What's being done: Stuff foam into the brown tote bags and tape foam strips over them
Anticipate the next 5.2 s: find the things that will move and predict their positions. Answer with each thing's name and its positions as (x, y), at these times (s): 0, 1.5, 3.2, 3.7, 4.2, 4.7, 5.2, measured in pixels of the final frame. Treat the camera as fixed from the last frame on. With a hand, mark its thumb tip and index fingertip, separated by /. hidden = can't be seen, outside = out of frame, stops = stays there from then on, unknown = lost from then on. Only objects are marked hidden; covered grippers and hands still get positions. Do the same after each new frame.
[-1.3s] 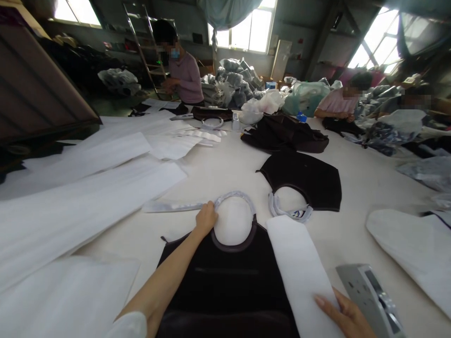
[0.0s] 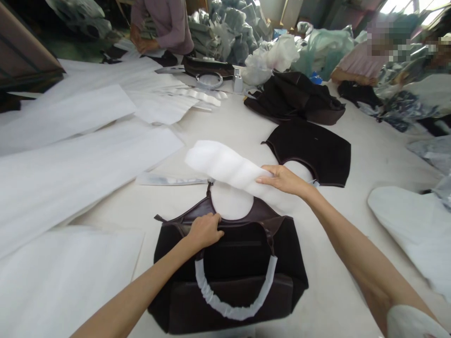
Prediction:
dark brown tote bag: (230, 269) (237, 281) (224, 279) (223, 275) (227, 274) (231, 271) (231, 276)
shaped white foam insert: (240, 174) (225, 216) (227, 214) stops
left hand: (221, 232)/(219, 224) (215, 258)/(223, 249) unknown
right hand: (257, 180)/(257, 181) (229, 210)/(228, 203) (283, 225)/(281, 231) (300, 229)/(298, 231) (305, 236)/(303, 240) (310, 244)/(303, 243) (310, 242)/(307, 246)

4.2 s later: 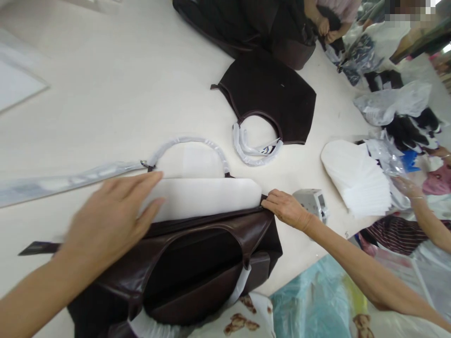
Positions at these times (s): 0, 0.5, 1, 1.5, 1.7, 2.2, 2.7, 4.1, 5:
dark brown tote bag: (176, 272) (185, 264) (183, 268) (188, 277) (184, 280) (179, 285) (173, 293) (164, 292) (164, 292)
shaped white foam insert: (172, 197) (173, 196) (170, 197) (178, 196) (176, 194) (155, 191) (164, 223) (184, 210) (189, 211)
right hand: (266, 206)/(264, 208) (271, 213)/(264, 212) (271, 210)/(267, 214) (223, 194)/(211, 175) (221, 194)/(213, 168) (229, 177)/(234, 176) (217, 202)/(220, 201) (235, 204)/(236, 202) (248, 189)/(245, 187)

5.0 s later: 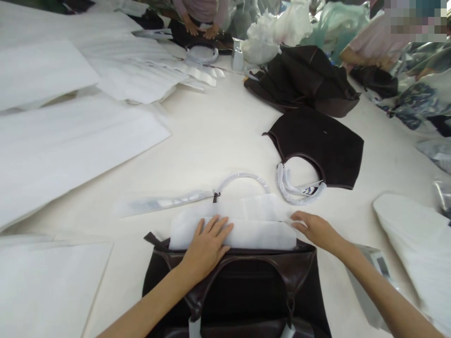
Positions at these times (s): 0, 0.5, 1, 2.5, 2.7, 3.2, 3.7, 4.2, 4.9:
shaped white foam insert: (236, 235) (233, 231) (234, 236) (229, 227) (229, 227) (229, 227) (239, 225) (238, 226) (233, 228)
shaped white foam insert: (236, 207) (234, 210) (272, 173) (230, 253) (235, 249) (230, 246) (238, 243) (239, 244) (242, 250)
left hand: (223, 243)/(232, 226) (225, 243)/(233, 226) (225, 244)/(233, 229) (179, 254)/(175, 260) (176, 255)/(174, 258) (179, 250)/(177, 252) (178, 249)/(182, 239) (227, 245)/(229, 230) (220, 259)/(221, 254)
right hand: (289, 226)/(286, 223) (247, 208)/(246, 200) (289, 174)/(290, 172) (271, 251)/(269, 252) (282, 251)/(280, 251) (292, 251)/(291, 253) (291, 248)/(287, 246) (294, 249)/(285, 244) (251, 234)/(250, 224)

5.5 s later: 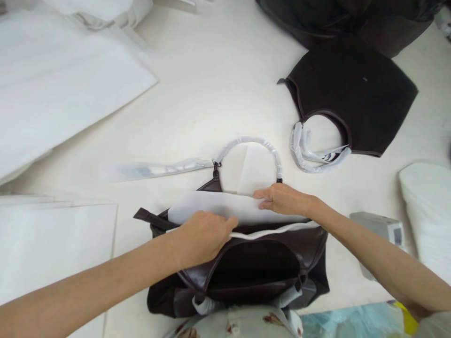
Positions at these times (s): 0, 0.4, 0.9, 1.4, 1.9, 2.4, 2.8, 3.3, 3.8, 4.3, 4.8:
dark brown tote bag: (238, 263) (238, 263) (238, 263) (238, 263) (238, 263) (238, 263) (238, 263) (239, 269) (239, 264) (238, 237) (238, 237)
shaped white foam insert: (236, 208) (240, 194) (244, 193) (245, 196) (245, 196) (246, 196) (243, 198) (242, 195) hidden hidden hidden
shaped white foam insert: (247, 233) (247, 210) (246, 202) (249, 204) (246, 203) (246, 204) (239, 204) (237, 201) (256, 194) (252, 191) (252, 191)
left hand: (224, 236)/(227, 233) (229, 209)/(237, 192) (229, 206)/(238, 188) (218, 201)/(215, 194) (200, 203)/(188, 195) (198, 203)/(186, 202) (193, 197)/(182, 202) (192, 282)/(204, 278) (243, 207)/(244, 185) (242, 205)/(247, 189) (242, 205)/(247, 189)
right hand: (262, 206)/(257, 205) (257, 201)/(256, 206) (285, 190)/(286, 198) (286, 195)/(288, 201) (286, 195)/(288, 203) (286, 194)/(286, 201) (286, 196)/(288, 200) (285, 197)/(288, 201) (284, 197)/(286, 203) (273, 183)/(270, 179) (257, 179)/(262, 183)

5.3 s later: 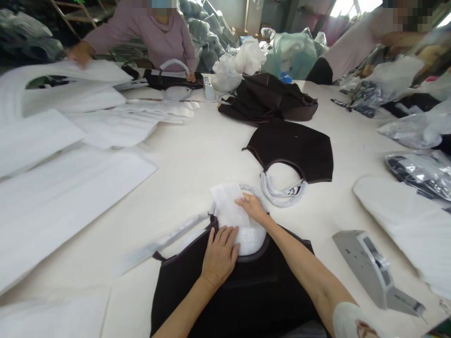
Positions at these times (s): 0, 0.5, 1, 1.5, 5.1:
narrow white foam strip: (231, 207) (233, 185) (228, 163) (250, 278) (235, 264)
left hand: (237, 242)/(238, 228) (236, 237)/(237, 222) (236, 236)/(234, 224) (233, 234)/(236, 234) (227, 303)/(226, 296)
right hand: (236, 199)/(236, 202) (237, 169)/(238, 172) (235, 156)/(234, 159) (281, 324)/(259, 302) outside/(344, 318)

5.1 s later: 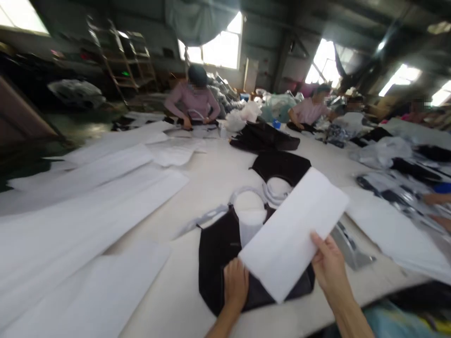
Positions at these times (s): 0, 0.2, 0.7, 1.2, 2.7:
narrow white foam strip: (249, 235) (253, 240) (254, 235) (257, 231) (262, 248)
rectangular white foam sheet: (295, 233) (308, 301) (278, 281) (269, 277) (269, 273)
left hand: (246, 257)/(244, 258) (246, 259)/(245, 264) (247, 250)/(248, 254) (253, 258)/(254, 250) (266, 305)/(265, 275)
right hand: (307, 234)/(307, 227) (331, 297)/(328, 290) (285, 291)/(288, 302) (272, 285)/(276, 292) (273, 291)/(265, 278)

